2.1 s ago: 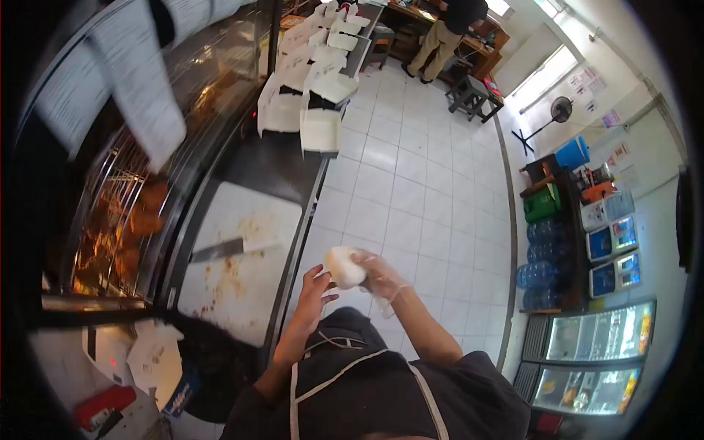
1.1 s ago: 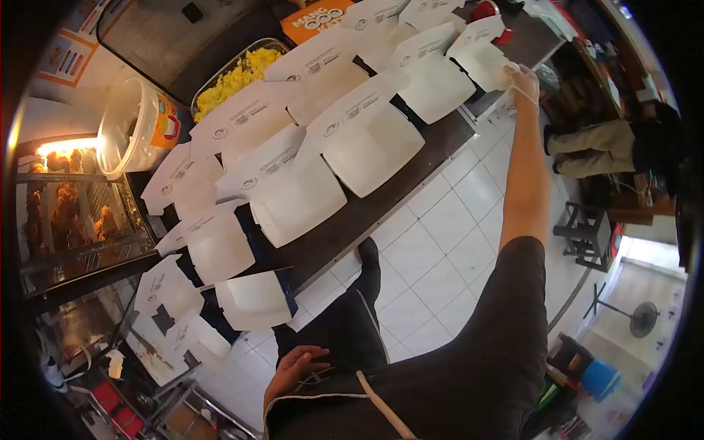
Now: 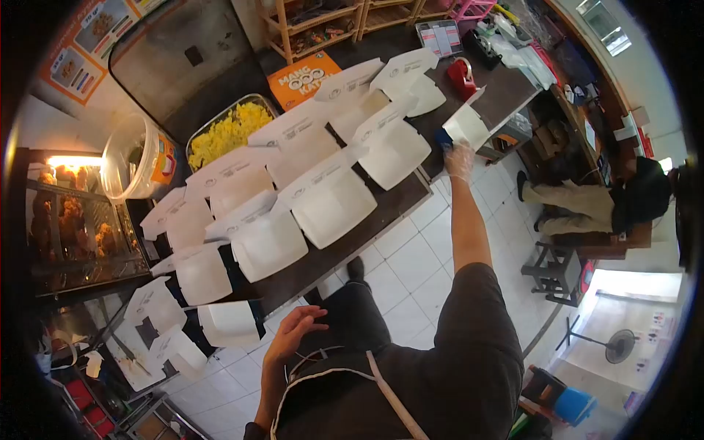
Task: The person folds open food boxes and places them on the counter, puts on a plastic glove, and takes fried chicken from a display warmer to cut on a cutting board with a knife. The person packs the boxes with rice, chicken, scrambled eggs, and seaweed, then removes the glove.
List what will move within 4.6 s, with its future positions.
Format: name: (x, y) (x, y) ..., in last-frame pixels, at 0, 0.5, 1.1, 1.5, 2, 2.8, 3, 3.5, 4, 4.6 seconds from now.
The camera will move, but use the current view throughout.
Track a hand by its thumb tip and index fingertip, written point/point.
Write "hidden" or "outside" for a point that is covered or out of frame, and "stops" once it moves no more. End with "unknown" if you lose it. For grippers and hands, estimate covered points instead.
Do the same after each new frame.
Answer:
blue and white takeout box: (466, 124) (490, 97) stops
sliding glass warmer door: (90, 291) (90, 291) (90, 291) (90, 291) (90, 291) (90, 291) (90, 291) (87, 289) (96, 277) (90, 280)
left hand: (309, 317)/(317, 309) (455, 159)/(448, 146) (423, 175)/(423, 163) (364, 328)/(351, 322) (206, 418)/(201, 414) (93, 359)/(89, 353) (78, 339)/(75, 333) (77, 347)/(77, 344) (73, 348)/(73, 339) (74, 357)/(73, 349)
right hand: (449, 146)/(454, 144) (480, 111)/(487, 104) (439, 125)/(439, 111) (289, 298)/(283, 255) (150, 385)/(150, 380) (93, 346)/(88, 338) (77, 341)/(71, 328) (81, 326)/(81, 314) (91, 305)/(94, 292) (87, 317)/(86, 311)

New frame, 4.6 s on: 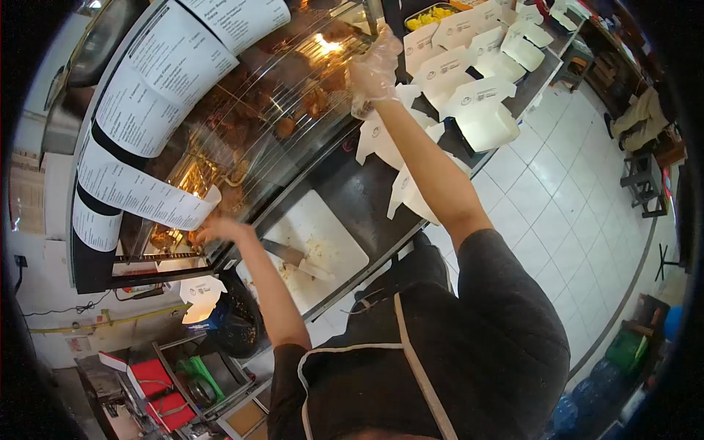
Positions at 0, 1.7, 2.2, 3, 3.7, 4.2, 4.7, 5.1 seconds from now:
fried chicken cutlet: hidden hidden hidden hidden (321, 220) (287, 291) (288, 291) (302, 276)
sliding glass warmer door: (303, 93) (206, 196) stops
left hand: (193, 236)/(190, 235) (288, 337)/(283, 336) (297, 317)/(288, 316) (318, 317)/(308, 314) (297, 312)/(291, 307) (282, 350)/(276, 346) (295, 309)/(286, 303) (309, 298)/(292, 286)
right hand: (360, 55)/(386, 30) (298, 2)/(291, 15) (263, 39)/(261, 35) (281, 4)/outside (301, 241)/(303, 214) (280, 312)/(276, 295) (318, 275)/(318, 269) (320, 283)/(328, 279)

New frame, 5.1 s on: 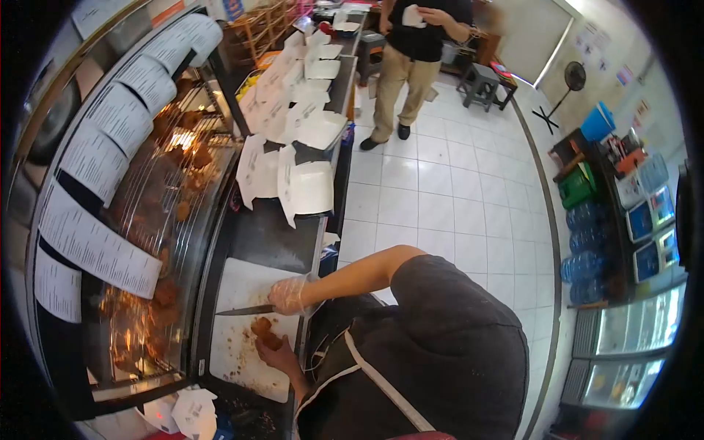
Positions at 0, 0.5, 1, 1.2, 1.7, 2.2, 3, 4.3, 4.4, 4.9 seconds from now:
kitchen knife with white handle: (253, 310) (259, 357) (263, 330) (262, 345) (268, 349) (262, 340) (255, 326) (239, 299) stops
left hand: (281, 337)/(261, 337) (262, 363)/(245, 353) (253, 365)/(238, 353) (256, 364)/(239, 352) (268, 365)/(246, 354) (268, 351)/(239, 347) (261, 331)/(237, 327) (283, 399)/(263, 395) (288, 401)/(267, 398) (282, 399)/(264, 397)
right hand: (277, 306)/(281, 302) (280, 351)/(273, 348) (286, 334)/(267, 333) (285, 331)/(272, 331) (288, 338)/(279, 337) (278, 333)/(269, 332) (279, 316)/(271, 314) (259, 329)/(248, 333) (260, 328)/(251, 331) (237, 324)/(233, 318)

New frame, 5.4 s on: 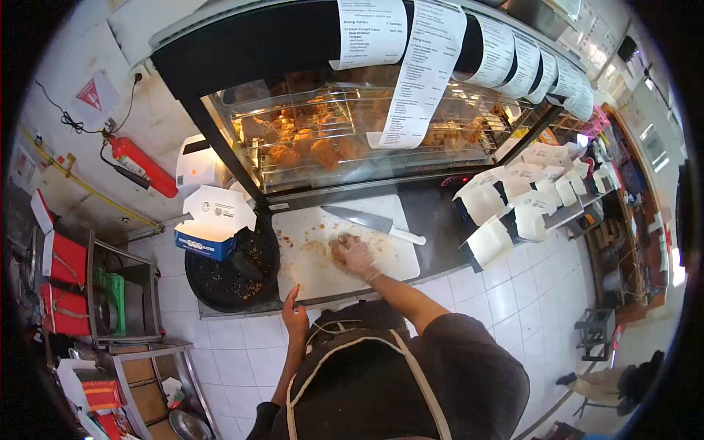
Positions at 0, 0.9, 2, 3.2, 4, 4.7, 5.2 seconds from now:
fried chicken cutlet: (344, 246) (446, 281) (606, 258) (599, 184) stops
printed order receipt: (371, 33) (316, 38) (582, 217) (591, 196) hidden hidden hidden
left hand: (298, 308)/(296, 288) (513, 113)/(499, 39) (607, 213)/(606, 201) (599, 197)/(595, 188) (572, 134)/(568, 130) (549, 132)/(545, 124) (496, 122)/(488, 118)
right hand: (335, 262)/(334, 241) (471, 270)/(459, 266) (620, 247)/(616, 244) (601, 193)/(601, 193) (556, 132)/(548, 127) (539, 139)/(535, 136) (534, 134)/(531, 132)

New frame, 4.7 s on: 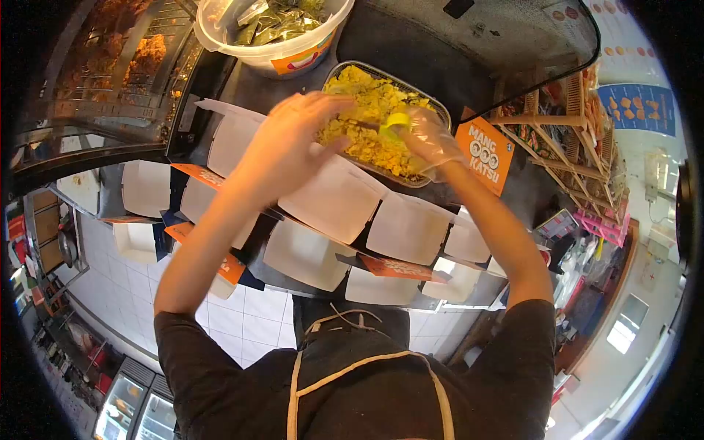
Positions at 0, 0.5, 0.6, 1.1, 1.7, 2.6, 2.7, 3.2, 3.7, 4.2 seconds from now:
small lime green scoop: (396, 125) (391, 115) (404, 111) (408, 115) (403, 132) (561, 260) (554, 319) (533, 306) (530, 308) (563, 298)
clear packet of seaweed: hidden hidden hidden (338, 82) (421, 112) (546, 187) (552, 266) (529, 297) hidden hidden
portion of scrambled egg: hidden hidden hidden hidden hidden (562, 262) (554, 319) (532, 306) (519, 306) (519, 306)
left hand: (340, 139)/(348, 102) (271, 43)/(272, 30) (261, 57)/(258, 47) (347, 91)/(350, 71) (309, 115)/(311, 109) (567, 230)/(572, 200) (560, 300)/(568, 282) (533, 308)/(538, 304) (525, 293)/(530, 289) (491, 329)/(501, 316)
right hand: (394, 136)/(400, 124) (394, 115)/(396, 109) (407, 107)/(412, 106) (411, 117)/(417, 113) (401, 152)/(406, 131) (564, 264)/(555, 248) (557, 317)/(554, 309) (534, 306)/(534, 306) (524, 309)/(531, 309) (554, 311)/(561, 294)

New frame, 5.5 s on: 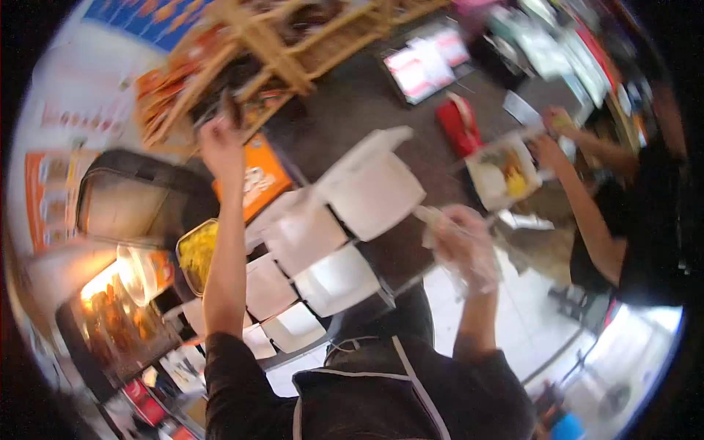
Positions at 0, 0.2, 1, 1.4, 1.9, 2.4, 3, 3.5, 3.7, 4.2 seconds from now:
dark sauce sachet: (231, 108) (413, 172) hidden hidden hidden hidden hidden hidden hidden hidden
left hand: (225, 123)/(221, 123) (399, 154)/(394, 149) (492, 193)/(487, 183) (395, 310)/(399, 297) outside/(251, 437) (213, 419)/(213, 416) (163, 403)/(162, 401) (183, 418)/(182, 416) (186, 420)/(184, 417) (172, 410)/(171, 408)
right hand: (437, 225)/(436, 223) (481, 246)/(476, 246) (504, 287)/(501, 286) (448, 310)/(447, 306) (218, 411)/(219, 411) (191, 412)/(195, 404) (170, 428)/(159, 403) (180, 428)/(179, 412) (174, 407)/(176, 400) (170, 418)/(173, 413)

